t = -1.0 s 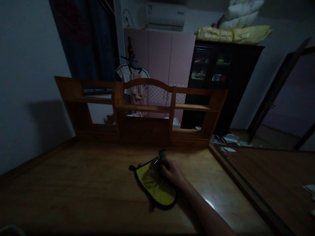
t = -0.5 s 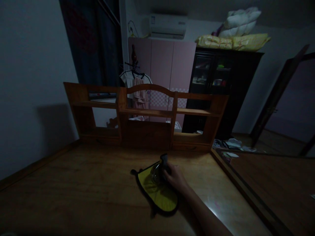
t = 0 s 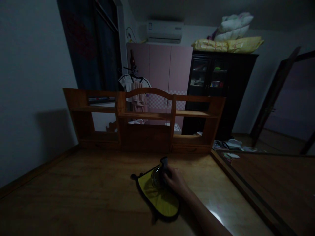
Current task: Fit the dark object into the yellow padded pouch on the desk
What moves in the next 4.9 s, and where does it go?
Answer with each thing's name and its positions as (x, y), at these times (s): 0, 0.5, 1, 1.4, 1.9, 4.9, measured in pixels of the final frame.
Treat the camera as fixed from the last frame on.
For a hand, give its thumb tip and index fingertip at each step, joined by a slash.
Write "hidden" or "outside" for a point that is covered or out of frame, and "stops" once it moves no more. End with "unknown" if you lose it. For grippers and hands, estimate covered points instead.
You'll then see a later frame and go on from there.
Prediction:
dark shiny object: (160, 174) (164, 167) (167, 167) (168, 167) (169, 167) (159, 167)
yellow padded pouch with black trim: (160, 196) (160, 196) (163, 188) (165, 187) (165, 187) hidden
right hand: (165, 174)/(162, 172) (165, 172)/(163, 170) (170, 168)/(167, 164) (171, 172)/(167, 160) (171, 172)/(167, 161) (160, 175)/(160, 166)

